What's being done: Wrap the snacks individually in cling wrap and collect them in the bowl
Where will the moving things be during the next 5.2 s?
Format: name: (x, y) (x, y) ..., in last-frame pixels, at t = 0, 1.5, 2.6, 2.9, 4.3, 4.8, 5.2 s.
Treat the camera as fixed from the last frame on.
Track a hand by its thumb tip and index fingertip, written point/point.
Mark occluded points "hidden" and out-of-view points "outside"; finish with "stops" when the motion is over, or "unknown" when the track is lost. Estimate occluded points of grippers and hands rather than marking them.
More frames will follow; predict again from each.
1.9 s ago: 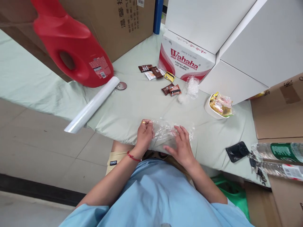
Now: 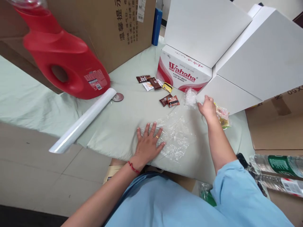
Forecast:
clear cling wrap sheet: (175, 136) (175, 136) (175, 136) (175, 136) (175, 136) (176, 139) (182, 139)
orange-brown snack packet: (173, 101) (173, 101) (172, 101) (180, 106) (174, 136) stops
left hand: (164, 142)/(162, 129) (162, 130)/(164, 119) (165, 131)/(165, 121) (164, 131)/(165, 120) (152, 136)/(159, 126) (157, 133)/(158, 124) (172, 134)/(171, 129)
right hand: (200, 103)/(203, 97) (208, 165)/(201, 162) (177, 107)/(172, 97) (178, 112)/(177, 107) (184, 168)/(185, 153) (192, 155)/(186, 155) (191, 157)/(186, 157)

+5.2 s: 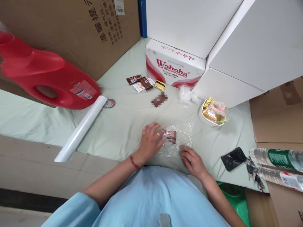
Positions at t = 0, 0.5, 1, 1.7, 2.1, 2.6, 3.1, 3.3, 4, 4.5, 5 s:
clear cling wrap sheet: (176, 139) (165, 138) (167, 135) stops
yellow snack packet: (160, 86) (160, 86) (160, 86) (160, 86) (160, 86) (158, 85) (179, 123) (171, 133) (167, 134) (164, 132) (165, 131)
white bowl of snacks: (213, 112) (213, 112) (213, 112) (218, 115) stops
left hand: (164, 136)/(164, 131) (142, 115)/(144, 112) (152, 132)/(155, 122) stops
right hand: (184, 156)/(179, 156) (184, 159)/(180, 156) (203, 127)/(208, 118) (220, 129)/(220, 126) (193, 112)/(191, 112) (159, 89)/(161, 83) (177, 127)/(175, 118) (171, 138)/(169, 127) (170, 138)/(164, 129) (163, 138)/(160, 125) (165, 136)/(161, 126)

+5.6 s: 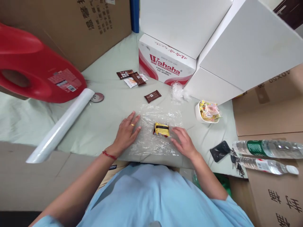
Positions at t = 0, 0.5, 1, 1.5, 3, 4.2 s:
clear cling wrap sheet: (160, 130) (160, 131) (158, 124) (159, 123) (158, 127) (161, 129)
left hand: (139, 128)/(140, 117) (133, 145)/(135, 144) (128, 111)/(128, 110) (157, 141)/(165, 136) (150, 133)/(158, 130) (160, 138)/(164, 129)
right hand: (171, 140)/(169, 130) (176, 153)/(173, 153) (177, 127)/(176, 128) (169, 114)/(167, 109) (161, 133)/(154, 127) (169, 131)/(165, 126)

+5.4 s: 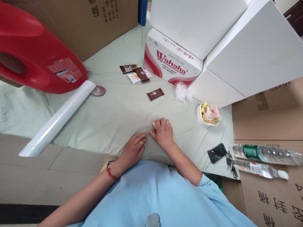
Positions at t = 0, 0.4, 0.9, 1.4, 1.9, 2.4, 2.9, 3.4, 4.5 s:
clear cling wrap sheet: (156, 125) (167, 125) (161, 142) (190, 134) (189, 116) stops
orange-brown snack packet: hidden (167, 125) (161, 144) (190, 134) (189, 116) stops
yellow snack packet: (155, 125) (165, 122) (158, 140) hidden hidden hidden hidden hidden hidden
white bowl of snacks: (208, 114) (208, 114) (208, 114) (208, 114) (208, 114) (210, 116) (228, 121) (231, 111) (229, 115)
left hand: (144, 144)/(149, 141) (143, 141)/(146, 140) (167, 143)/(166, 138) (144, 135)/(143, 133) (133, 140)/(136, 136) stops
right hand: (150, 129)/(154, 125) (170, 127)/(169, 121) (167, 143)/(162, 136) (192, 136)/(189, 130) (193, 115)/(192, 113) (205, 125)/(203, 124) (221, 125)/(220, 124) (222, 114)/(223, 112) (221, 119)/(221, 119)

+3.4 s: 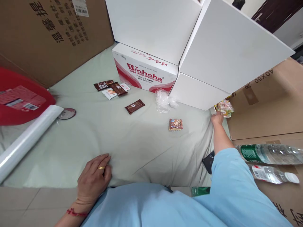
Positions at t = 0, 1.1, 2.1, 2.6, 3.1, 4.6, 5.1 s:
white bowl of snacks: (222, 110) (219, 114) stops
clear cling wrap sheet: (162, 101) (162, 101) (162, 99) (147, 132) (136, 143) (140, 148) (144, 147)
left hand: (108, 163)/(112, 157) (107, 164)/(113, 156) (111, 153)/(115, 154) (122, 148)/(127, 147) (126, 151)/(129, 151) (114, 160)/(120, 156) (131, 165)/(140, 157)
right hand: (214, 114)/(215, 111) (213, 120)/(213, 119) (161, 104)/(164, 98) (142, 143)/(138, 143) (136, 150)/(140, 139) (161, 143)/(164, 144) (159, 134)/(159, 129)

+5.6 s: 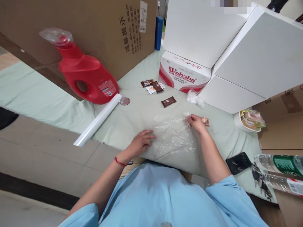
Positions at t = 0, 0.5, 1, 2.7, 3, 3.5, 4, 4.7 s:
clear cling wrap sheet: (173, 136) (176, 128) (169, 130) (171, 135) stops
dark brown snack packet: (169, 102) (169, 102) (169, 102) (169, 102) (169, 102) (167, 102) (164, 87) (181, 111)
dark brown snack packet: (157, 86) (157, 86) (157, 86) (157, 86) (157, 86) (157, 86) (157, 86) (178, 110)
left hand: (146, 146)/(151, 149) (169, 131)/(172, 126) (164, 131)/(164, 120) (161, 131)/(162, 121) (158, 130)/(159, 121) stops
right hand: (184, 118)/(185, 120) (180, 137)/(179, 130) (184, 137)/(182, 130) unknown

